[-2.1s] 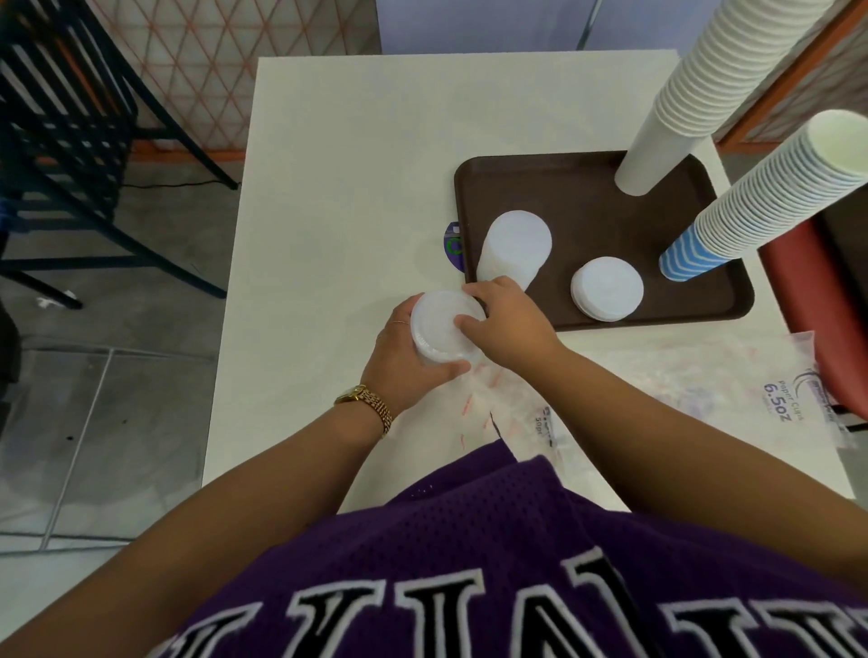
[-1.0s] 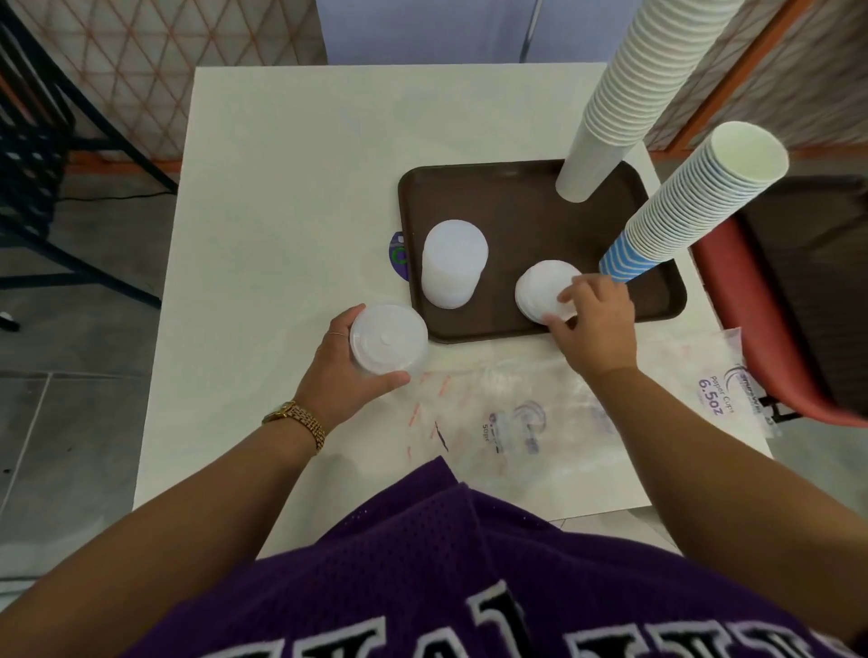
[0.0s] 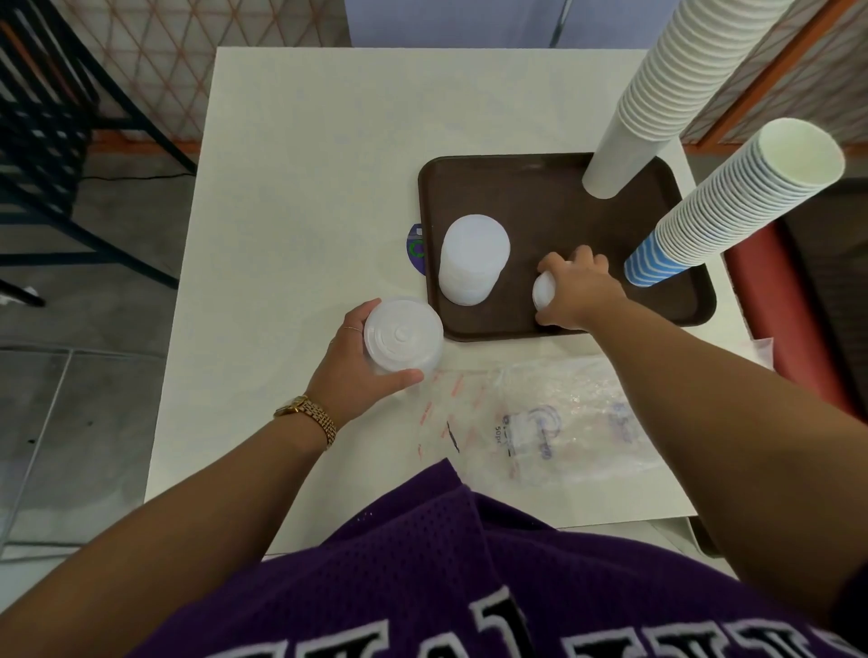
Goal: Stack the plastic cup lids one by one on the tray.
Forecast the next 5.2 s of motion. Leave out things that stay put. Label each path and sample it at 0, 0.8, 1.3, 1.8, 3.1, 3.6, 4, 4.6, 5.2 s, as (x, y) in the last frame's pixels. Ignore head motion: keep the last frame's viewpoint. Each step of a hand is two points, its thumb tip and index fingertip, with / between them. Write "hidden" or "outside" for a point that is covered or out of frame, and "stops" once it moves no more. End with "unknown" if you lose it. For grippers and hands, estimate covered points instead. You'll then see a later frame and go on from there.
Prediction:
translucent plastic cup lid: (403, 334) (398, 334) (396, 338) (400, 337) (563, 289) (559, 289) (556, 291) (556, 291) hidden
translucent plastic cup lid: hidden hidden hidden hidden (406, 336) (406, 335) (406, 336) (405, 337) (499, 291)
left hand: (420, 374)/(381, 302) (434, 373)/(394, 310) (429, 374)/(394, 313) (435, 379)/(399, 311) (424, 380)/(396, 308) (427, 379)/(397, 308) (429, 379)/(401, 309) (426, 381)/(397, 310) (425, 381)/(386, 307)
right hand: (537, 319)/(543, 267) (409, 327)/(424, 291) (414, 323)/(426, 300) (418, 325)/(426, 303) (539, 317)/(544, 252) (536, 320)/(544, 262) (534, 261)/(539, 250) (419, 330)/(425, 315) (519, 273)/(523, 261)

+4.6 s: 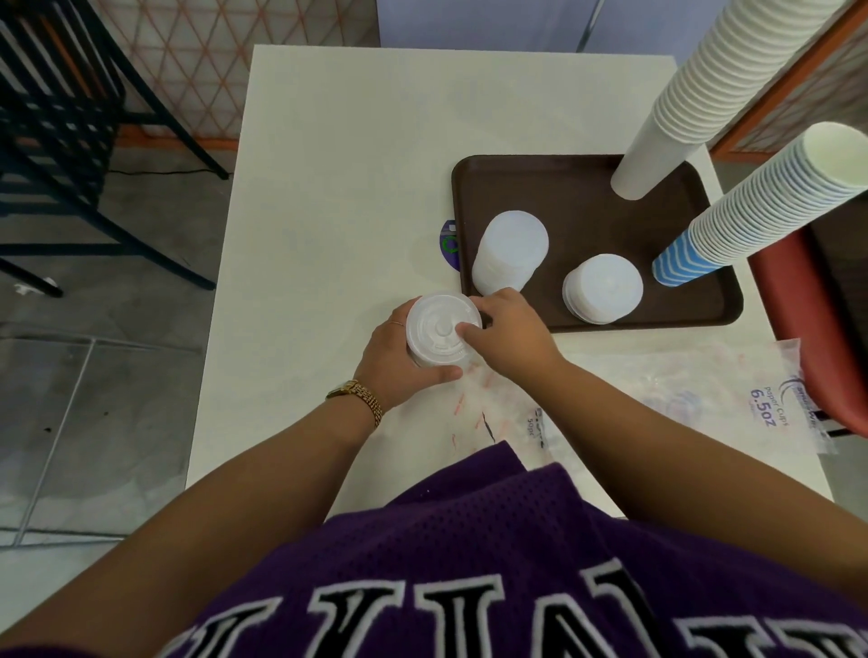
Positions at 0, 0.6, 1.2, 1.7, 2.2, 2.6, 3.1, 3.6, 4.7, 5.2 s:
translucent plastic cup lid: (443, 328) (546, 283) (609, 287) (598, 285) (597, 285) (613, 285) (613, 285) (613, 285) hidden hidden
translucent plastic cup lid: hidden (444, 331) (445, 331) (445, 331) (445, 330) (445, 329) (444, 329) (445, 333) (613, 286) (596, 287)
right hand: (458, 321)/(462, 308) (566, 267)/(571, 255) (588, 332)/(610, 296) (580, 317)/(587, 242) (568, 319)/(579, 244) (534, 294)/(532, 301) (458, 329)/(464, 322) (461, 330)/(471, 309) (593, 334)/(599, 245) (582, 323)/(572, 261)

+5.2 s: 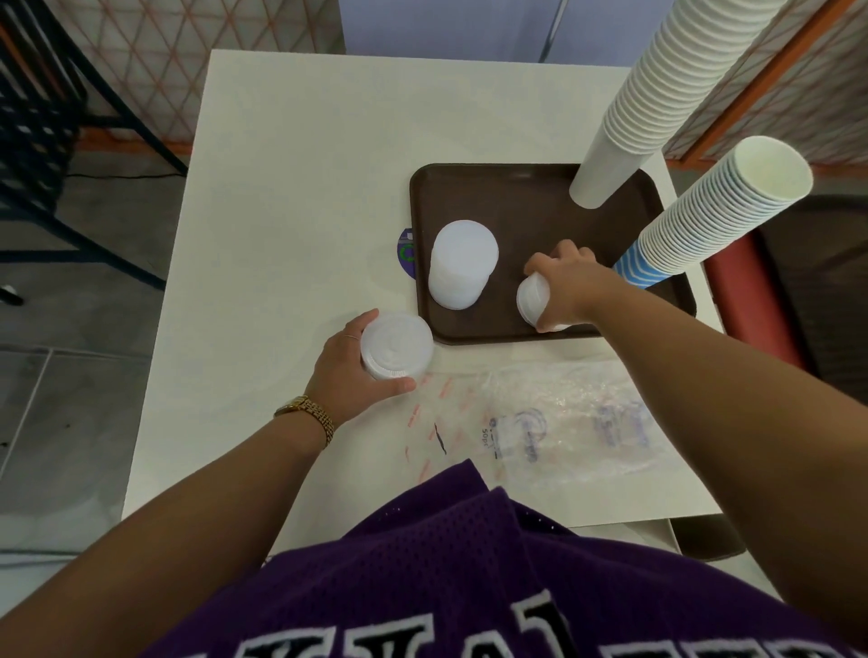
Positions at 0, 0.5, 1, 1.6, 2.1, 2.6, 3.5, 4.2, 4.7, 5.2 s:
translucent plastic cup lid: (396, 345) (394, 345) (389, 344) (390, 346) (391, 347) (391, 352) (570, 281) (556, 290) stops
right hand: (537, 332)/(527, 269) (526, 272)/(548, 225) (406, 344)/(414, 334) (400, 346)/(421, 322) (404, 337)/(417, 326) (408, 343)/(417, 338) (547, 328)/(576, 291) (543, 327)/(530, 262) (529, 306)/(548, 230) (424, 346)/(433, 352)

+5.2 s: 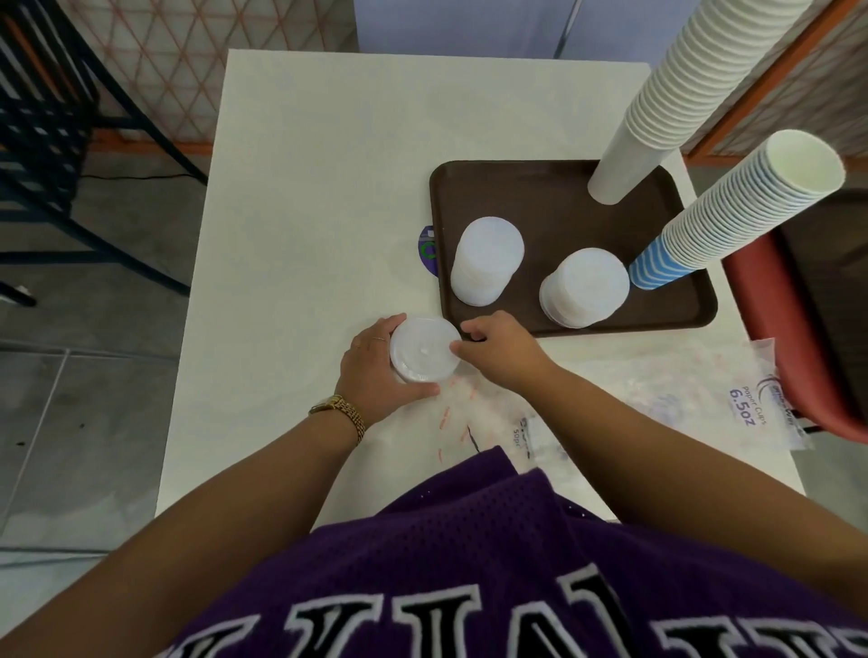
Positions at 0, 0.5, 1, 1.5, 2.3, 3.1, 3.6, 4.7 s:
translucent plastic cup lid: (425, 347) (424, 345) (576, 253) (595, 277) (595, 280) (595, 280) (595, 280) hidden
translucent plastic cup lid: hidden hidden (424, 351) (426, 351) (425, 350) (423, 350) (515, 298) (589, 274)
right hand: (450, 342)/(458, 348) (444, 346)/(450, 329) (607, 266)/(597, 245) (590, 322)/(606, 297) (483, 336)/(486, 331) (440, 346)/(450, 335) (539, 297)/(541, 290) (566, 307)/(559, 236)

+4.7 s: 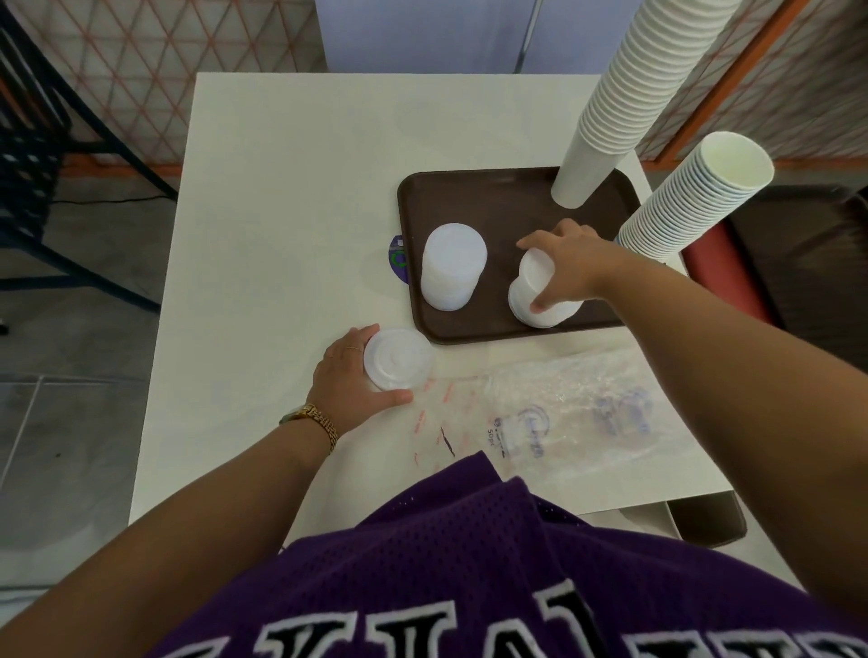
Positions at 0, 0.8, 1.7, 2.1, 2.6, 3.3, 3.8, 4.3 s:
translucent plastic cup lid: (397, 360) (396, 358) (400, 347) (507, 292) (562, 272) stops
translucent plastic cup lid: hidden hidden hidden (392, 368) (393, 369) (388, 359) (450, 341) (490, 345)
left hand: (415, 395)/(376, 329) (415, 396)/(374, 332) (407, 407)/(366, 327) (406, 404)/(369, 329) (407, 409)/(369, 334) (407, 392)/(362, 326) (469, 395)/(423, 303) (480, 400)/(443, 302)
right hand: (531, 307)/(521, 240) (508, 265)/(515, 256) (427, 335)/(425, 328) (521, 289)/(524, 284) (559, 306)/(569, 282) (482, 310)/(482, 318) (477, 319)/(415, 319) (488, 346)/(459, 300)

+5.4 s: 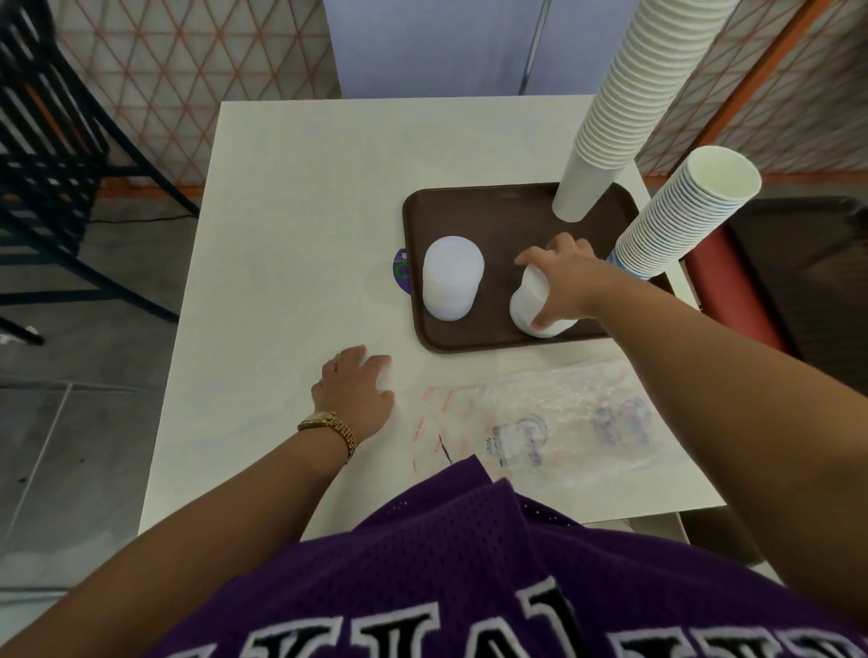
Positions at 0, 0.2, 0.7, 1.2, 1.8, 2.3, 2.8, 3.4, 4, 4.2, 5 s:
stack of blue striped paper cups: (682, 217) (682, 217) (682, 217) (682, 217) (661, 223) (722, 153) (565, 49) (445, 140) stops
left hand: (388, 387)/(383, 352) (386, 379)/(375, 348) (485, 375)/(491, 347) (658, 340)/(622, 310) (638, 311)/(608, 259) (695, 238)/(660, 197) (562, 149)/(524, 135) (441, 205)/(421, 195) (423, 193)/(410, 196) (469, 170)/(463, 179) (587, 182)/(578, 176)
right hand: (532, 327)/(520, 259) (521, 299)/(535, 234) (604, 327)/(619, 312) (666, 321)/(683, 296) (633, 293)/(634, 259) (676, 246)/(676, 214) (557, 157)/(561, 112) (454, 216)/(456, 182) (488, 217)/(486, 199) (540, 213)/(534, 208) (598, 183)/(605, 156)

